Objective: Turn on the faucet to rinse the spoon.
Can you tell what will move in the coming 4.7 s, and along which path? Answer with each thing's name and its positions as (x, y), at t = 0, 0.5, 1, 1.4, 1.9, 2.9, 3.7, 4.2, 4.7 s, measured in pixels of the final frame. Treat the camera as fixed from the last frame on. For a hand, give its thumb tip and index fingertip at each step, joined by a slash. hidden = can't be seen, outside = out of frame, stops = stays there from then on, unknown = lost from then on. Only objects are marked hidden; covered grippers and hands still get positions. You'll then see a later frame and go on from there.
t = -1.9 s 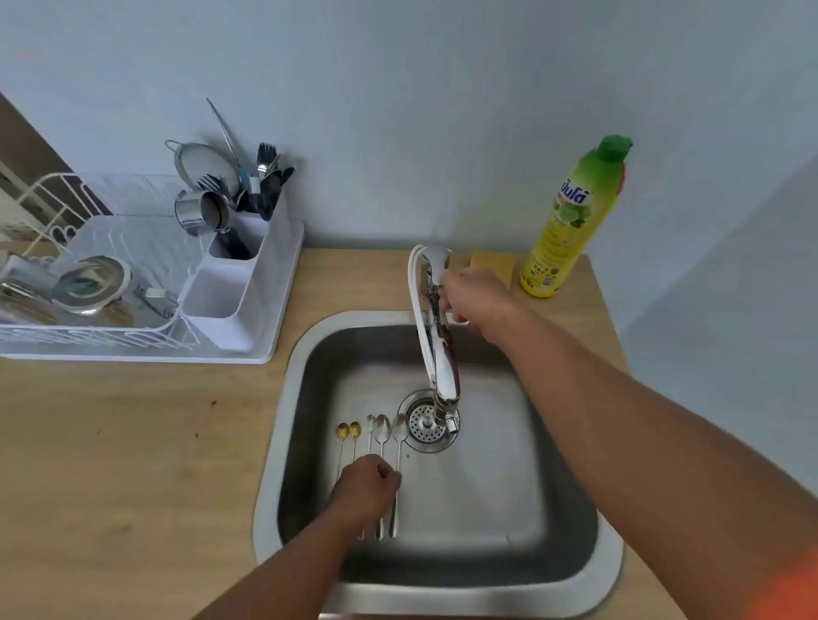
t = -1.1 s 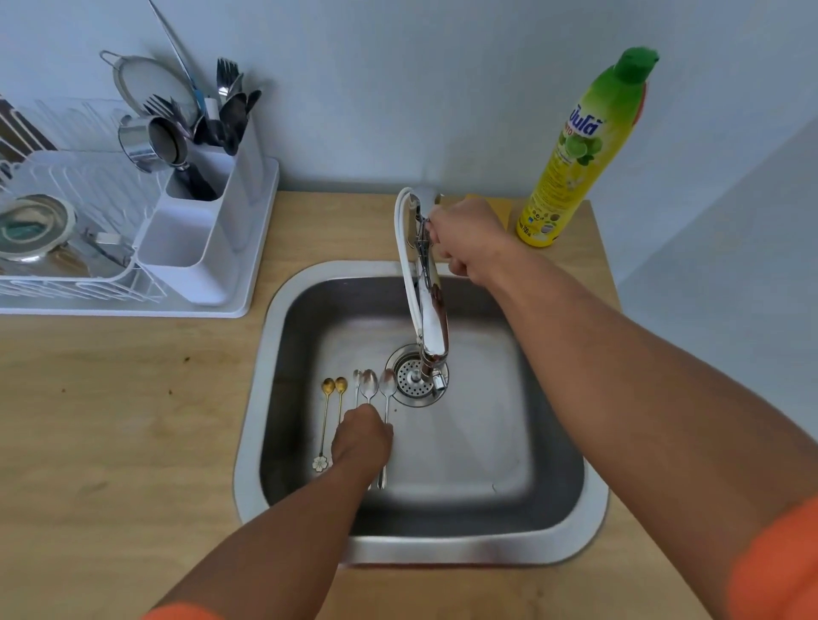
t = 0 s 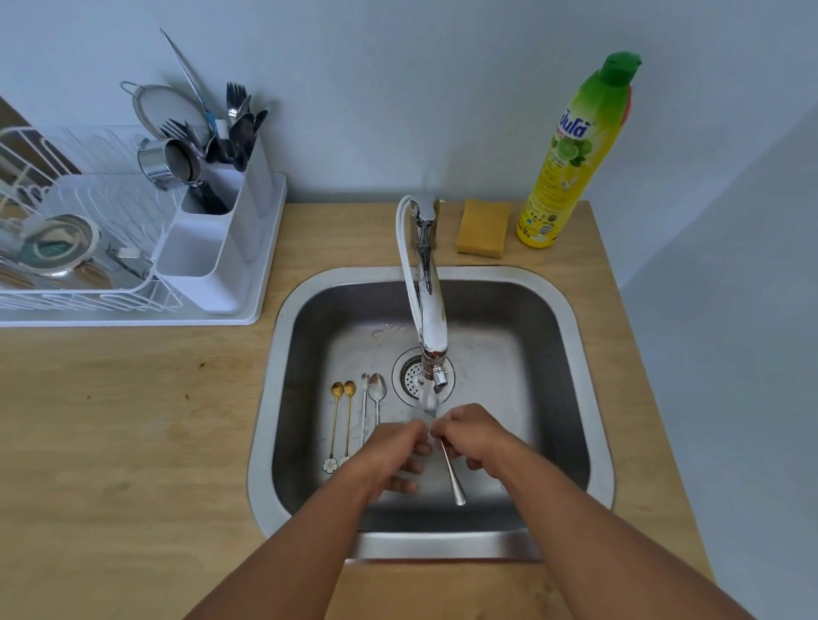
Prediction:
long silver spoon: (444, 447) (454, 451) (462, 452) (464, 438) (456, 443) (467, 446) (468, 446) (459, 447) (465, 443)
left hand: (427, 428)/(432, 444) (421, 391)/(434, 400) (425, 379)/(442, 402) (419, 393)/(435, 396) (428, 377)/(436, 386) (422, 394)/(436, 396) (422, 413)/(444, 407) (439, 392)/(438, 404) (433, 415)/(453, 411)
right hand: (439, 433)/(437, 438) (441, 421)/(440, 437) (445, 423)/(448, 438) (450, 413)/(451, 424) (439, 418)/(441, 433) (445, 427)/(446, 437) (449, 429)/(449, 439) (442, 428)/(446, 439) (449, 424)/(451, 438)

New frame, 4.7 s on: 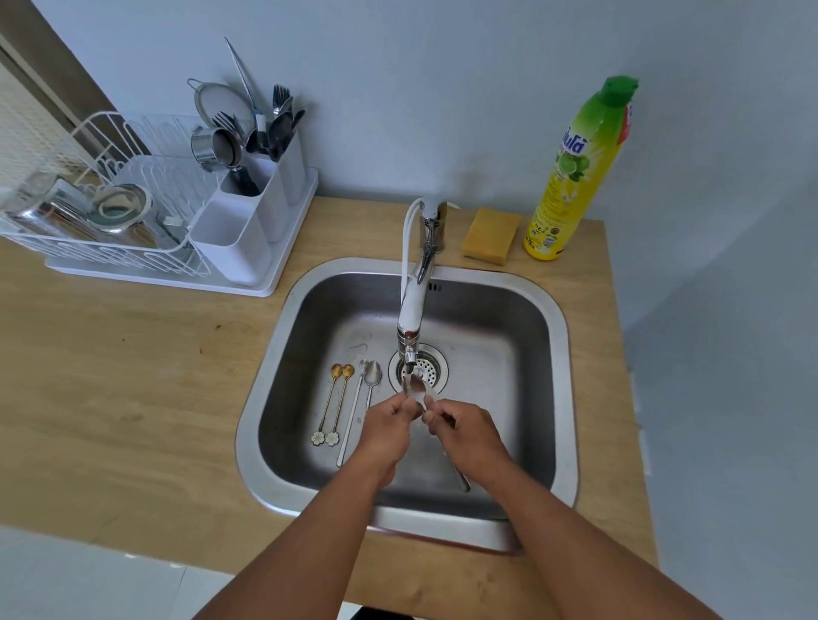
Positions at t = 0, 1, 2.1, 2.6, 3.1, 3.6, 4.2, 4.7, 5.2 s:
long silver spoon: (440, 433) (434, 424) (434, 438) (443, 430) (419, 396) (410, 398) (417, 387) (405, 396) (405, 402)
left hand: (415, 403)/(433, 401) (433, 399)/(429, 396) (410, 369)/(415, 389) (403, 369)/(416, 380) (408, 394)/(418, 396) (404, 412)/(412, 421) (397, 418)/(412, 429) (407, 408)/(403, 412) (408, 395)/(418, 408)
right hand: (427, 413)/(428, 427) (423, 408)/(420, 427) (426, 416)/(421, 428) (432, 412)/(424, 414) (421, 377)/(413, 384) (416, 375)/(410, 379) (424, 364)/(417, 368) (414, 378)/(401, 383) (409, 372)/(402, 378)

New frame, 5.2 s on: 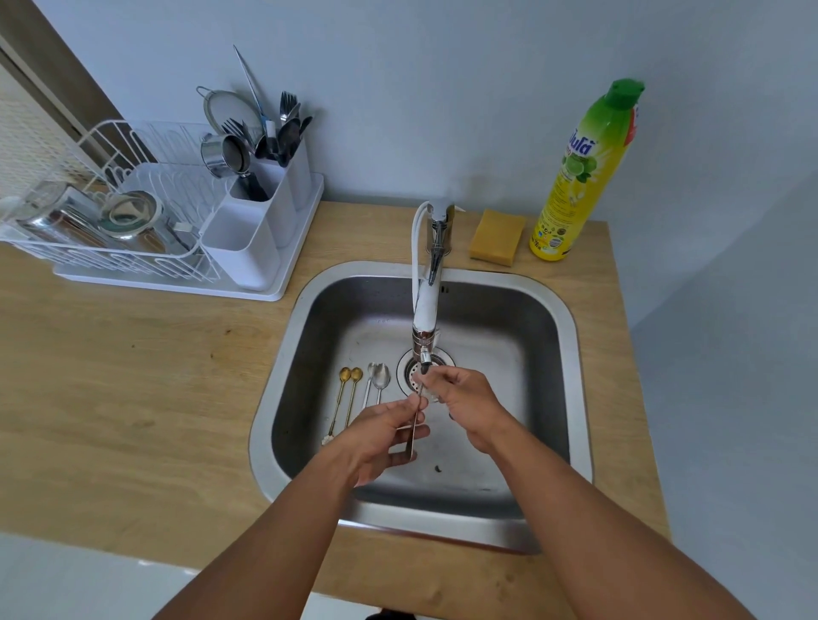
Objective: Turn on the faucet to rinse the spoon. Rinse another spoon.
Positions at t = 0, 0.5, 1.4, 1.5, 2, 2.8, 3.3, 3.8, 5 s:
long silver spoon: (418, 403) (478, 421) (469, 428) stops
long silver spoon: (377, 418) (377, 418) (376, 416) (377, 418) (392, 424) (450, 437) (455, 432) (453, 430) (453, 418)
left hand: (420, 396)/(430, 409) (387, 422)/(386, 427) (375, 416)/(371, 425) (376, 416)/(371, 425) (390, 420)/(388, 436) (427, 379)/(424, 382) (416, 373)/(438, 382) (417, 366)/(433, 377) (404, 357)/(412, 370)
right hand: (421, 374)/(414, 379) (476, 398)/(481, 414) (470, 406)/(480, 416) (470, 406)/(480, 417) (458, 402)/(467, 416) (428, 407)/(431, 421) (433, 404)/(434, 415) (429, 399)/(431, 413) (429, 400)/(430, 407)

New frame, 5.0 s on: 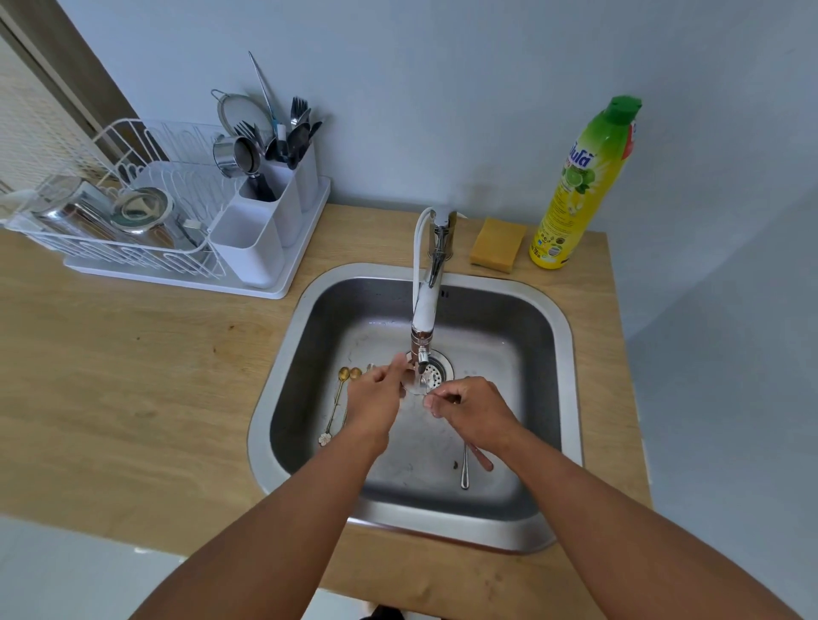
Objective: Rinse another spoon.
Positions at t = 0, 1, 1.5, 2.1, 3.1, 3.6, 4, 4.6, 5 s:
long silver spoon: (449, 418) (447, 425) (452, 418) (450, 417) (444, 428) (449, 427) (430, 431) (414, 410) (420, 396)
left hand: (403, 357)/(410, 371) (415, 360)/(428, 376) (399, 362)/(421, 377) (410, 362)/(421, 380) (420, 368)/(429, 367) (440, 369)/(434, 371) (409, 363)/(419, 368) (409, 411)/(418, 424) (408, 404)/(422, 422)
right hand: (426, 401)/(427, 407) (430, 396)/(425, 406) (433, 398)/(429, 409) (428, 399)/(428, 415) (437, 397)/(426, 408) (437, 397)/(431, 409) (425, 399)/(418, 410) (428, 383)/(420, 386) (430, 368)/(424, 374)

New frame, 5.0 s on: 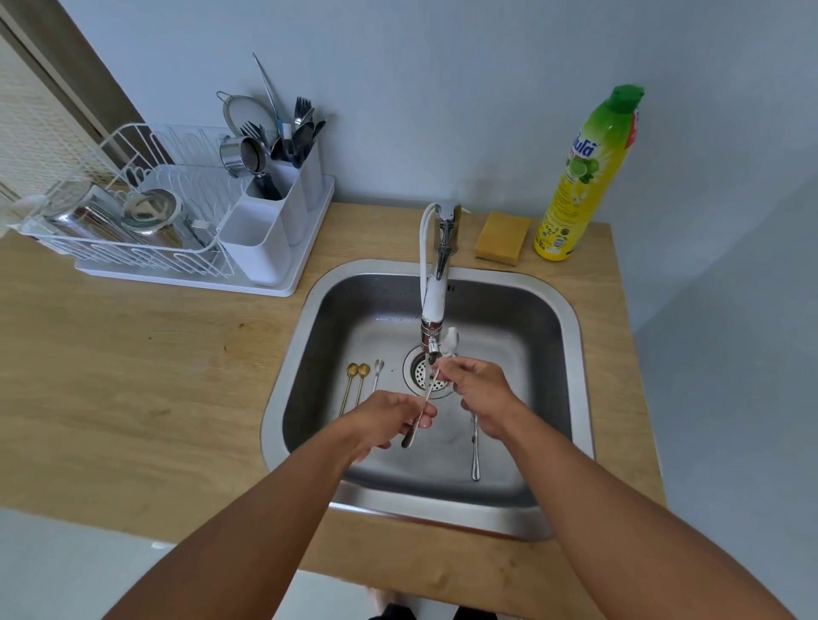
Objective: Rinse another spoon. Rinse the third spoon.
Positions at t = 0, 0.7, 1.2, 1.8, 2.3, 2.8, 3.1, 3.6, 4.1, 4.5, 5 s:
long silver spoon: (429, 389) (424, 389) (450, 385) (496, 418) (497, 428) stops
left hand: (418, 397)/(433, 414) (435, 378)/(434, 397) (447, 401)/(461, 410) (417, 427)/(419, 435) (393, 429)/(391, 438) (386, 419)/(383, 429) (388, 422)/(386, 428) (395, 421)/(392, 426) (393, 420)/(390, 426) (400, 417)/(396, 416) (409, 425)/(403, 421)
right hand: (439, 361)/(433, 367) (439, 368)/(428, 368) (453, 346)/(449, 351) (496, 386)/(491, 398) (495, 401)/(499, 407) (483, 404)/(489, 409) (474, 435)/(474, 431) (480, 432)/(479, 430) (473, 427)/(473, 424) (456, 406)/(454, 401) (471, 432)/(473, 421)

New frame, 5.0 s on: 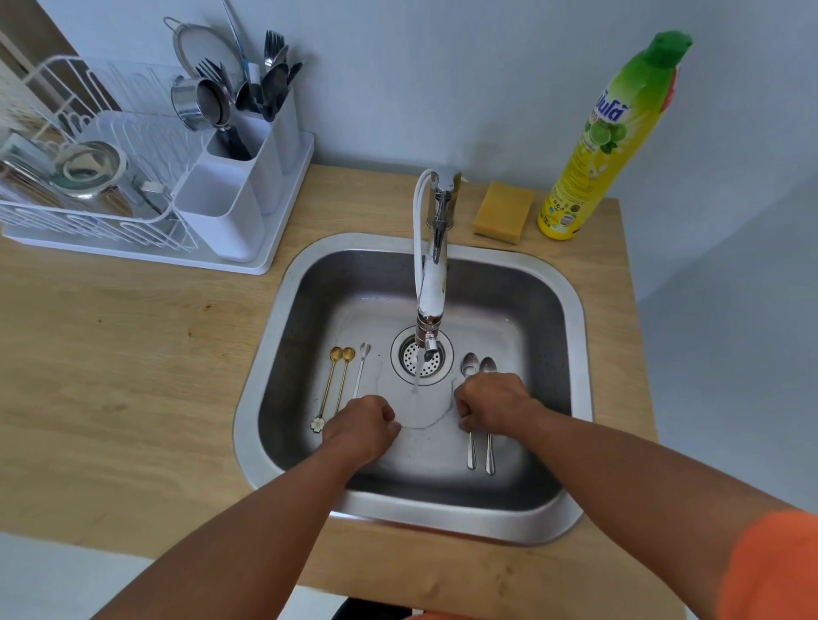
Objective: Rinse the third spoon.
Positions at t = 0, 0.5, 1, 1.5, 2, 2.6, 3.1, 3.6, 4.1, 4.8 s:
long silver spoon: (470, 412) (470, 412) (476, 413) (477, 413) (490, 407) stops
left hand: (398, 416)/(391, 411) (406, 415)/(401, 409) (415, 414)/(409, 405) (415, 415)/(414, 407) (457, 449)/(483, 427) (441, 445)/(467, 420) (446, 441)/(463, 403) (440, 453)/(454, 410) (415, 367)/(421, 375) (443, 392)/(447, 421)
right hand: (463, 423)/(465, 411) (462, 413)/(463, 404) (472, 425)/(472, 416) (439, 400)/(445, 399) (489, 403)/(484, 402) (490, 418)/(486, 420) (494, 422)/(491, 419) (486, 425)/(482, 423) (422, 379)/(413, 392) (420, 371)/(399, 384)

